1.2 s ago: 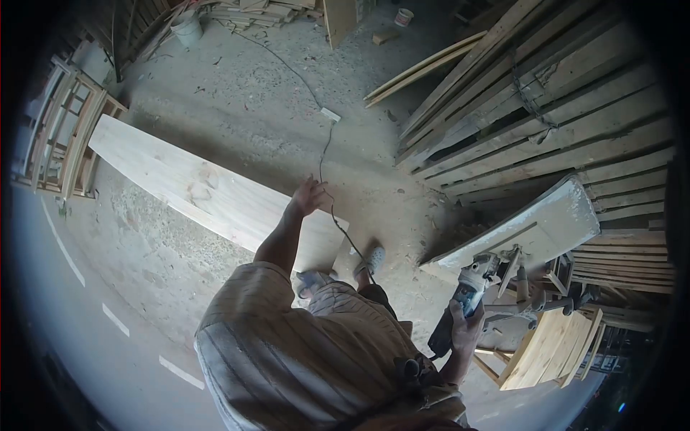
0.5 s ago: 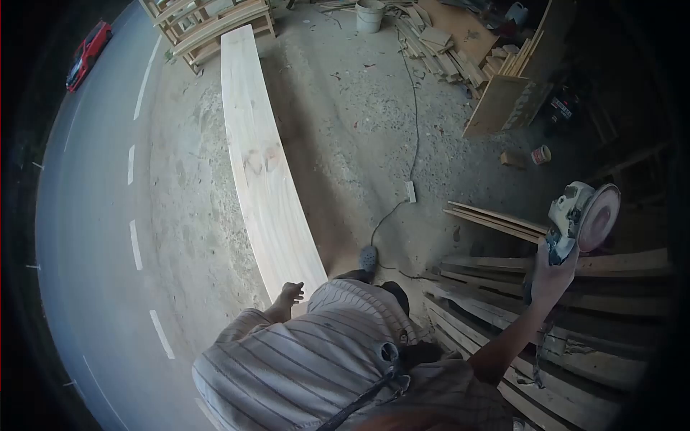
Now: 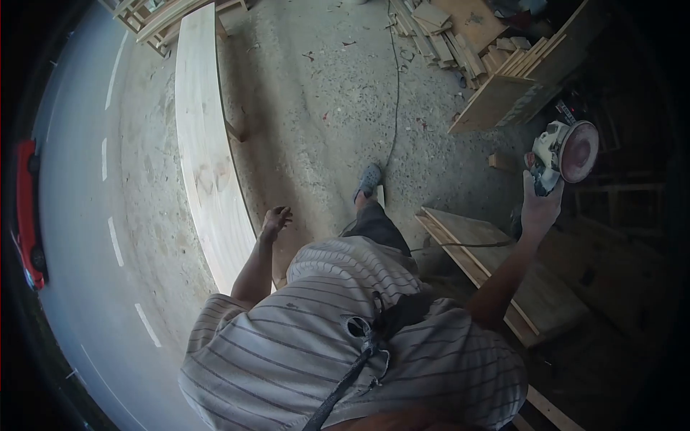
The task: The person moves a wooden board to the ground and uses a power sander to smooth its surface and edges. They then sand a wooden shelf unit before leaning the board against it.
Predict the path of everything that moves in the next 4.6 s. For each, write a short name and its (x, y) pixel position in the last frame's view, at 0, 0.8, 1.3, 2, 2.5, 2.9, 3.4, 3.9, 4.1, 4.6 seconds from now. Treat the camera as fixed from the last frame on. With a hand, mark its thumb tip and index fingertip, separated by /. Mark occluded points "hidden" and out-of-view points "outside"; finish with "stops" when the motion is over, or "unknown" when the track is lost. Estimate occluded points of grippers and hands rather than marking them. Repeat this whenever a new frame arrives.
handheld power sander with round disc: (556, 159) outside outside outside outside hidden hidden hidden hidden hidden
black sander power cord: (458, 245) (485, 51) (466, 13) outside (452, 83) (444, 137) (435, 184) (435, 184) (435, 184) hidden
left hand: (288, 207)/(289, 209) (333, 75)/(331, 84) (324, 21)/(323, 30) outside outside outside outside (356, 23)/(359, 26) (323, 50)/(327, 55) (226, 140)/(236, 142)
right hand: (529, 172)/(552, 169) (483, 14)/(491, 11) outside outside outside outside outside outside outside (181, 82)/(176, 85)

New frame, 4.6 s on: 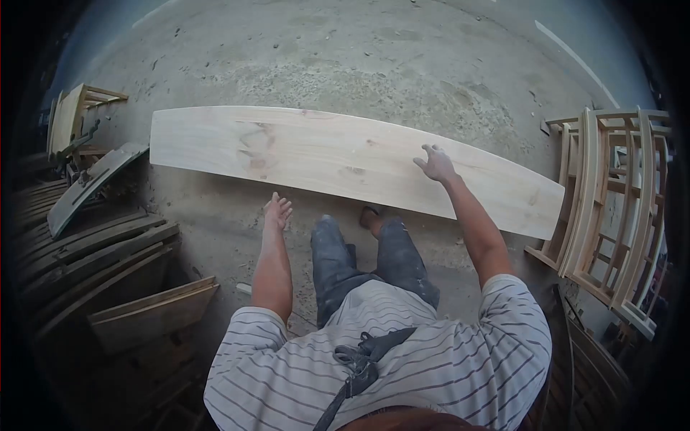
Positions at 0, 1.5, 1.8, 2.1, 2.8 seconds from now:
long pale wooden board bench: (347, 156) (457, 253) (509, 252) (552, 236) (568, 226)
left hand: (275, 193)/(279, 197) (314, 137)/(317, 154) (448, 141)/(432, 152) (536, 168)/(521, 173) (564, 191)/(550, 192)
right hand: (416, 162)/(426, 148) (528, 269)/(515, 284) (545, 304)/(540, 307) (553, 317)/(547, 322) (562, 297)/(551, 304)

